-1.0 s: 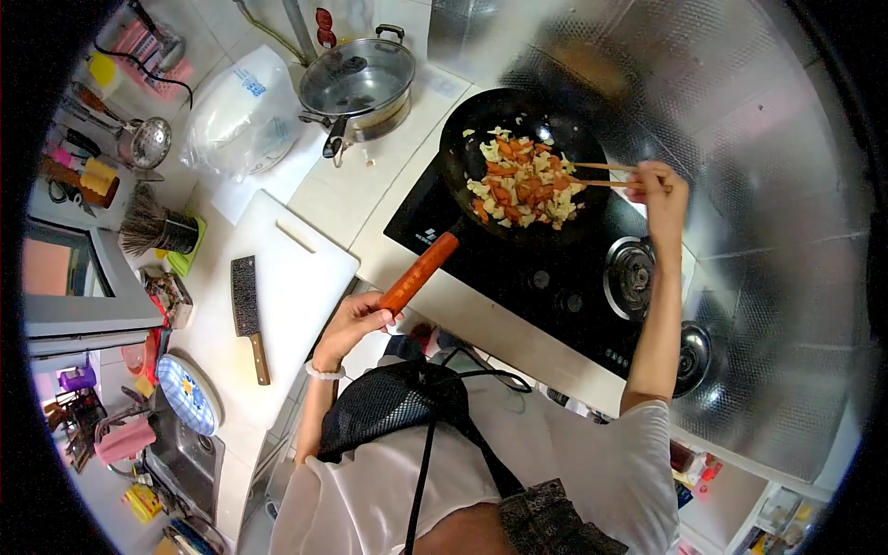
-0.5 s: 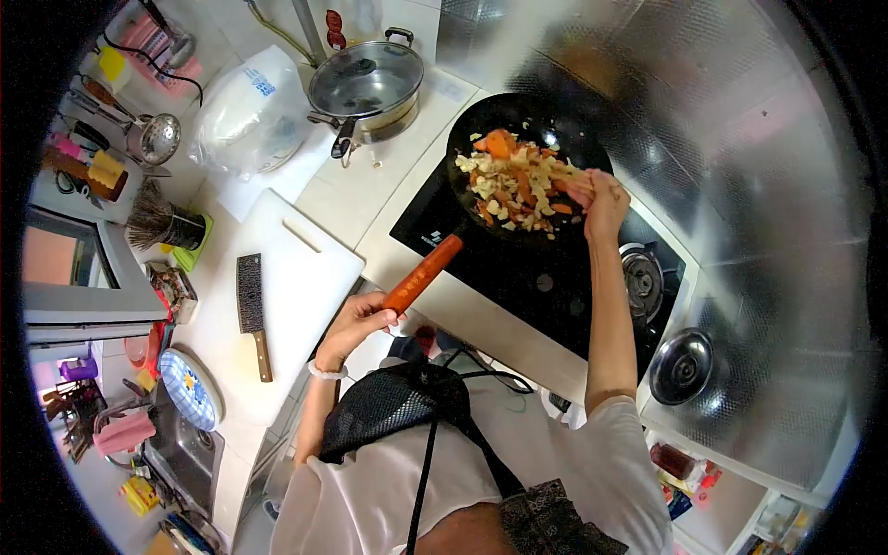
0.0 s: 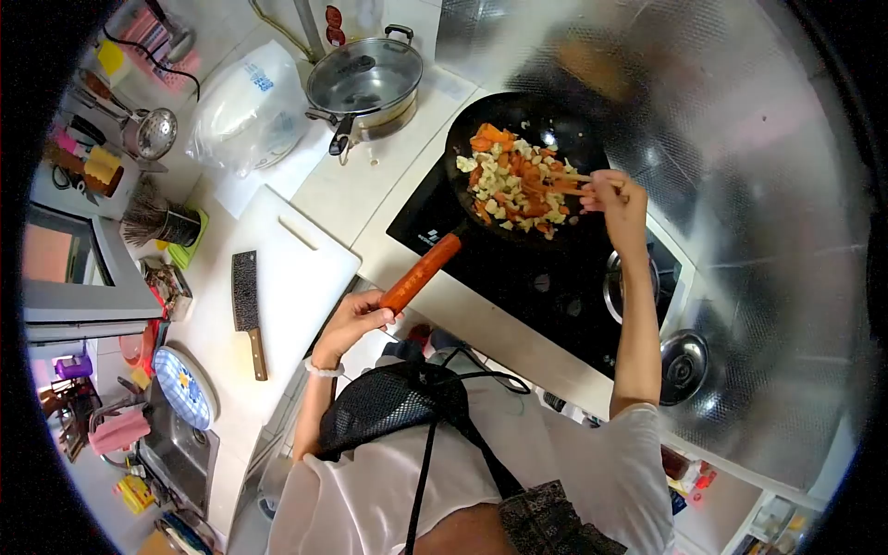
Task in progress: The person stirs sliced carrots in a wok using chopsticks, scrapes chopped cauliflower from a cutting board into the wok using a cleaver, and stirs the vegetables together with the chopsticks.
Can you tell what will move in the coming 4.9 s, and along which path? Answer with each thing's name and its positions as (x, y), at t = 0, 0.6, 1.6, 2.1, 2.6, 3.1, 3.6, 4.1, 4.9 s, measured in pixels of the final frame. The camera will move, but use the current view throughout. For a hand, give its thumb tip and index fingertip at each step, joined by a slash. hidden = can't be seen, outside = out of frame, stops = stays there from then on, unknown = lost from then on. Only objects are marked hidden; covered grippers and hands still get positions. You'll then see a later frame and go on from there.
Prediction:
pair of wooden chopsticks: (572, 185) (557, 151) (607, 188) (552, 151) (545, 200) (550, 224) (562, 232) (596, 216) (581, 181)
right hand: (595, 175)/(588, 177) (579, 154)/(570, 156) (635, 186)/(627, 184) (567, 148)/(563, 146) (563, 194)/(554, 193) (581, 225)/(574, 221) (578, 231)/(577, 228) (619, 211)/(614, 215) (606, 178)/(597, 179)

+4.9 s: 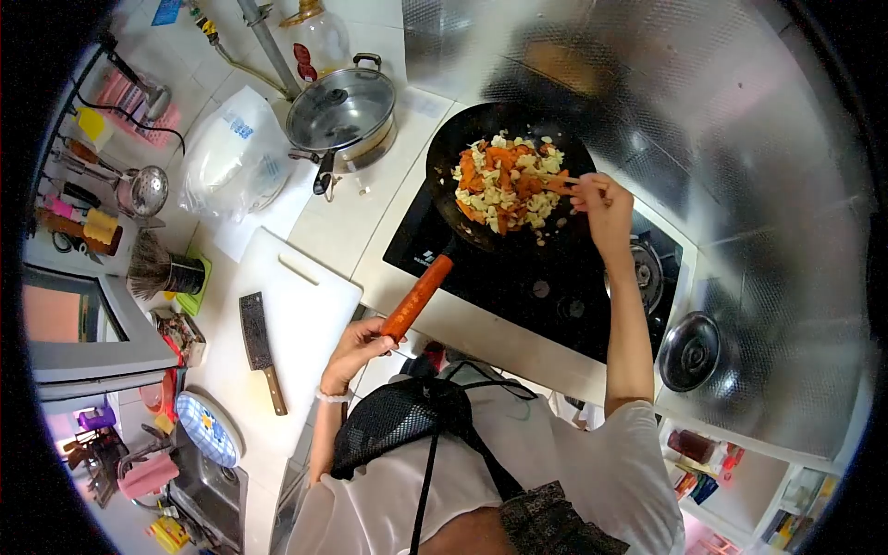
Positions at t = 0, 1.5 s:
pair of wooden chopsticks: (561, 185) (558, 405)
left hand: (394, 340)/(401, 335) (544, 372)/(567, 377)
right hand: (584, 177)/(577, 180) (541, 488)/(560, 478)

